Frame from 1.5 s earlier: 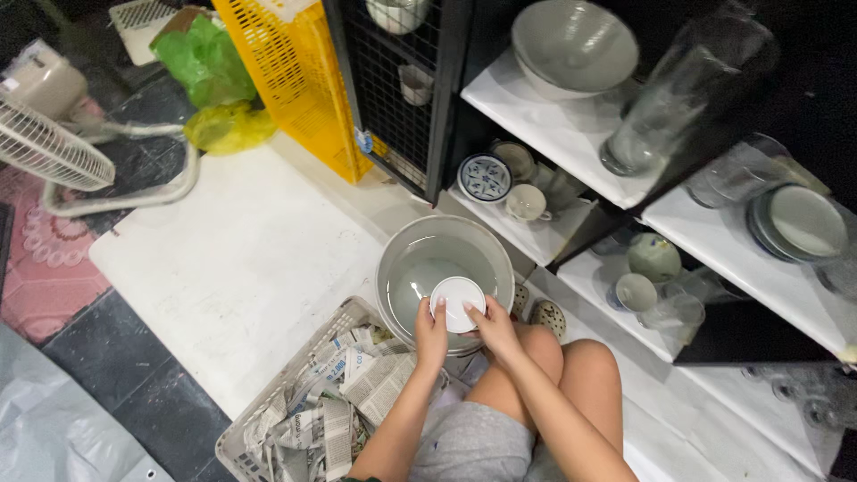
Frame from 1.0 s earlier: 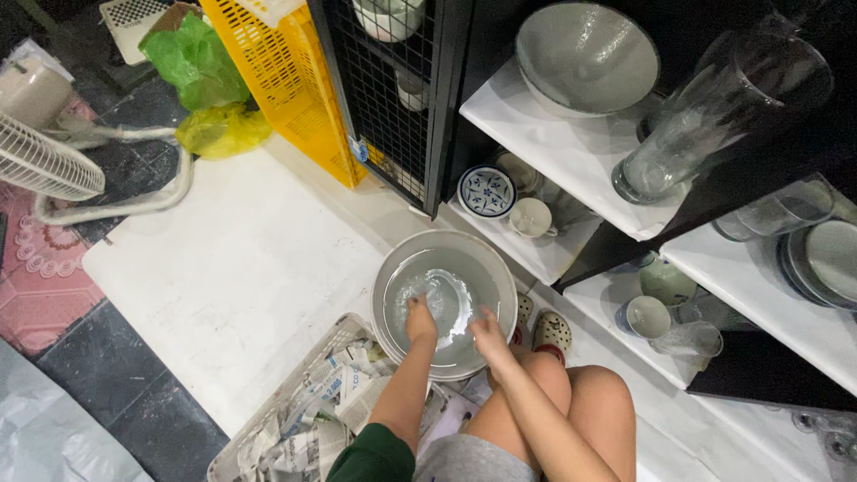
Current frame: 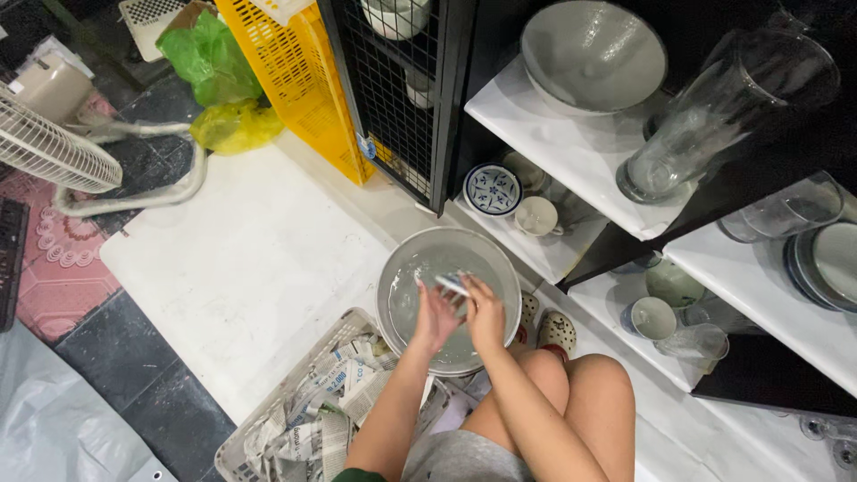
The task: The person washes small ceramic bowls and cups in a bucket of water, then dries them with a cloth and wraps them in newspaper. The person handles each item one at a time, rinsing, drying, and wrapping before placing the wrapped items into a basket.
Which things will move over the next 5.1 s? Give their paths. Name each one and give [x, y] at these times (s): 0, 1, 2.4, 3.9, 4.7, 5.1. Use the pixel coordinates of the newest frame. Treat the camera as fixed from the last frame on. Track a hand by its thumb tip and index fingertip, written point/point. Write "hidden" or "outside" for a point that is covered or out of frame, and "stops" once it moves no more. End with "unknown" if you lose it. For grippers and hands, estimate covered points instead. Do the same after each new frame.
small blue-and-white ceramic lid: [453, 285] [454, 296] [445, 290] [455, 291] [424, 299] [430, 312]
left hand: [418, 285]/[449, 279] [464, 311]/[452, 276] [435, 299]/[437, 275] [440, 305]/[452, 282] [419, 313]/[423, 288] [420, 310]/[418, 290]
right hand: [469, 297]/[462, 273] [463, 302]/[477, 290] [476, 296]/[480, 299] [490, 292]/[492, 284] [466, 336]/[472, 306] [470, 344]/[481, 309]

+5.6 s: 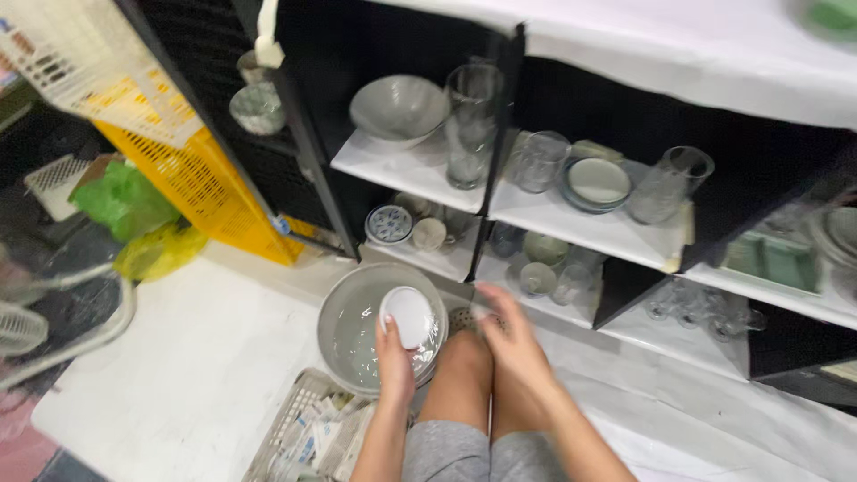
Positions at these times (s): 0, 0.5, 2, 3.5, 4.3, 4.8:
small blue-and-white ceramic lid: [406, 317] [595, 313] [529, 329] [495, 350] stops
maroon cloth: hidden outside [531, 326] [526, 339] [477, 313] [476, 326]
left hand: [386, 318]/[392, 306] [574, 306]/[581, 286] [495, 329]/[506, 311] [468, 334]/[482, 330] [454, 341]/[466, 314] [460, 327]/[487, 315]
right hand: [478, 318]/[480, 287] outside [520, 358]/[541, 351] [504, 339]/[505, 321] [513, 320]/[506, 312] [503, 322]/[503, 314]

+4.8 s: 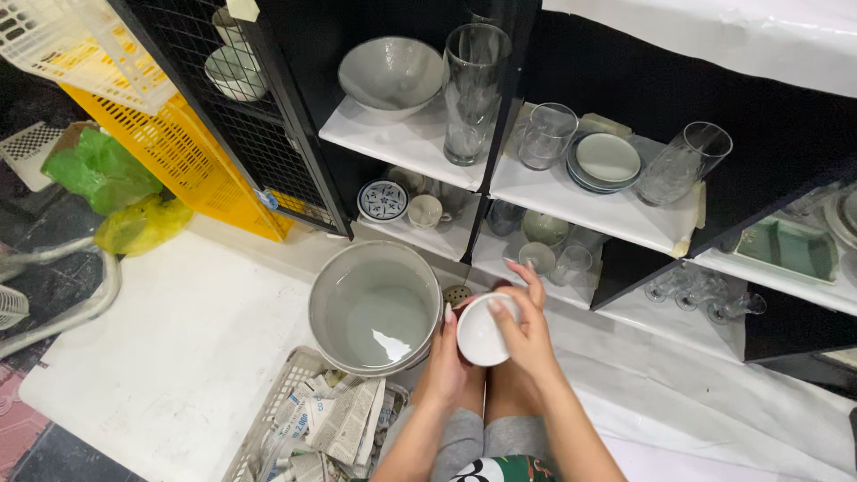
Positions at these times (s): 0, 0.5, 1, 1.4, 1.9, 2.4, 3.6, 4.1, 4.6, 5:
small blue-and-white ceramic lid: [487, 329] [514, 305] [500, 331] [494, 349] [478, 316] [510, 333] [523, 333] [502, 301] [488, 314] [496, 306]
maroon cloth: [465, 311] [501, 351] [483, 297] [482, 313] [448, 314] [485, 293] [494, 299] [512, 345] [504, 365] [477, 333]
left hand: [448, 312]/[476, 299] [470, 305]/[489, 312] [453, 318]/[480, 298] [470, 312]/[494, 310] [452, 304]/[469, 288] [490, 341]/[509, 313] [505, 358]/[515, 327] [487, 329]/[490, 318] [466, 333]/[469, 324] [463, 320]/[453, 304]
right hand: [493, 307]/[493, 299] [522, 285]/[517, 282] [512, 310]/[508, 306] [489, 327]/[490, 316] [463, 339]/[479, 276] [525, 296]/[494, 296] [540, 295]/[510, 297] [493, 313]/[499, 272] [476, 330]/[473, 286] [497, 322]/[489, 291]

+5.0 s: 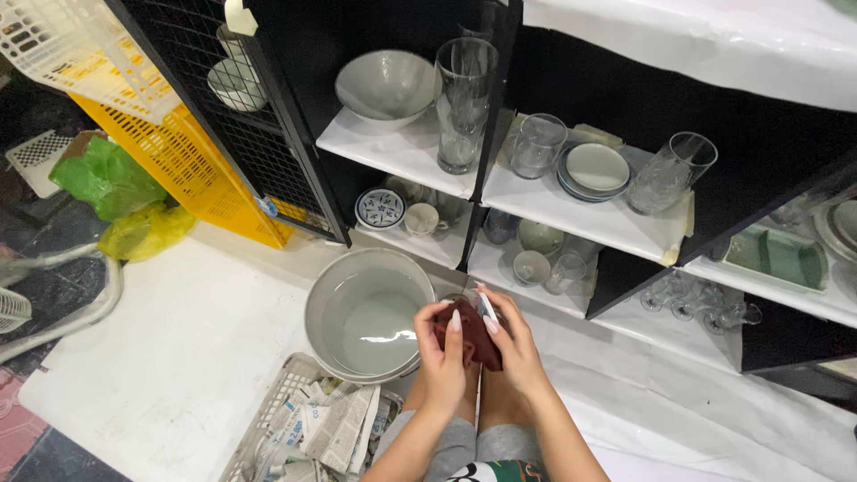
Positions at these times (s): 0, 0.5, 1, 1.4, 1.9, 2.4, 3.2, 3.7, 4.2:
small blue-and-white ceramic lid: [487, 309] [510, 331] [516, 307] [501, 346] [477, 328] [483, 318] [453, 313] [476, 315] [476, 311]
maroon cloth: [469, 336] [479, 316] [505, 342] [468, 300] [483, 332] [496, 359] [537, 323] [474, 328] [481, 329]
left hand: [454, 323]/[445, 308] [491, 333]/[490, 312] [525, 378]/[522, 357] [470, 297]/[469, 278] [457, 320]/[473, 301] [460, 318]/[484, 315] [442, 329]/[444, 304] [437, 318]/[471, 304] [444, 316]/[470, 305]
right hand: [488, 325]/[481, 294] [546, 309]/[507, 285] [541, 296]/[513, 272] [528, 324]/[488, 314] [465, 354]/[463, 297] [500, 351]/[497, 279] [550, 330]/[564, 309] [470, 357]/[460, 323] [478, 354]/[471, 324]

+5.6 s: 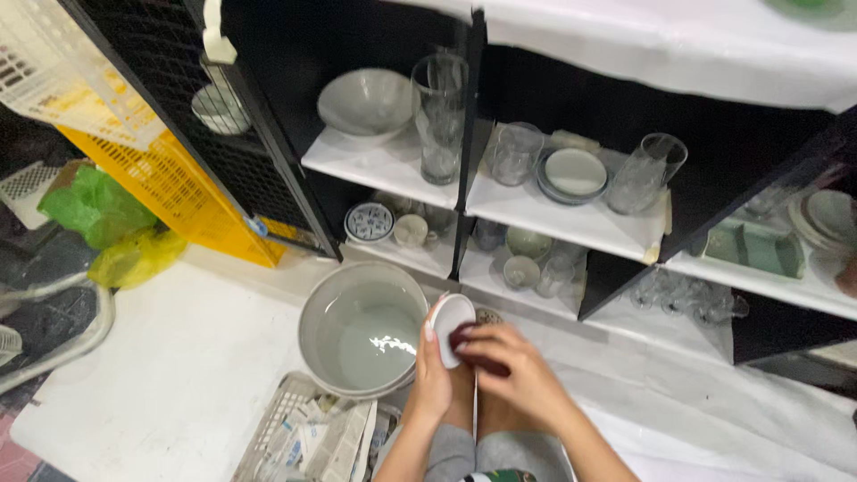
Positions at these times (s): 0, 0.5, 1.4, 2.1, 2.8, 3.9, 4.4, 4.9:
small blue-and-white ceramic lid: [451, 329] [436, 329] [475, 342] [469, 312] [484, 334] [410, 346] [387, 343] [378, 340]
maroon cloth: [479, 347] [493, 353] [521, 350] [523, 368] [518, 379] [506, 316] [355, 173] [349, 178]
left hand: [425, 330]/[444, 302] [401, 324]/[428, 310] [436, 318]/[463, 321] [423, 289]/[458, 285] [446, 324]/[455, 312] [371, 343]/[395, 329] [348, 343]/[371, 331] [340, 342]/[362, 330]
right hand: [480, 374]/[465, 349] [496, 374]/[483, 346] [510, 343]/[506, 332] [540, 360]/[527, 346] [531, 360]/[516, 348] [523, 324]/[520, 299] [383, 218]/[362, 194] [383, 180]/[365, 159]

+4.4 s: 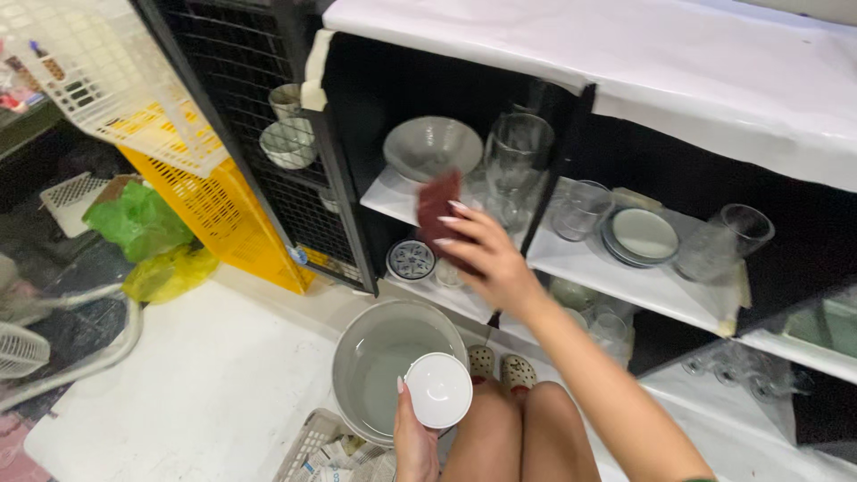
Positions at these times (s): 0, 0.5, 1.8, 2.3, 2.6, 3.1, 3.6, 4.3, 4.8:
small blue-and-white ceramic lid: [438, 390] [427, 384] [429, 416] [421, 412] [418, 420] [418, 425] [419, 422] [421, 424] [459, 437]
maroon cloth: [442, 218] [422, 216] [439, 213] stops
newspaper sheet: [375, 469] [375, 469] [375, 469] [383, 471] [379, 471] [391, 469] [372, 475] [313, 444] [349, 426]
left hand: [399, 387]/[420, 373] [388, 383]/[409, 370] [383, 425]/[406, 406] outside/[339, 478] outside outside/[342, 467] [327, 476]/[327, 469] [254, 461]/[255, 463] [277, 451]/[288, 444]
right hand: [462, 264]/[447, 240] [454, 221]/[438, 198] [449, 414]/[436, 409] [434, 419]/[423, 415] [430, 422]/[421, 414] [433, 429]/[423, 421] [434, 426]/[423, 416] [436, 429]/[424, 417] [477, 441]/[455, 425]

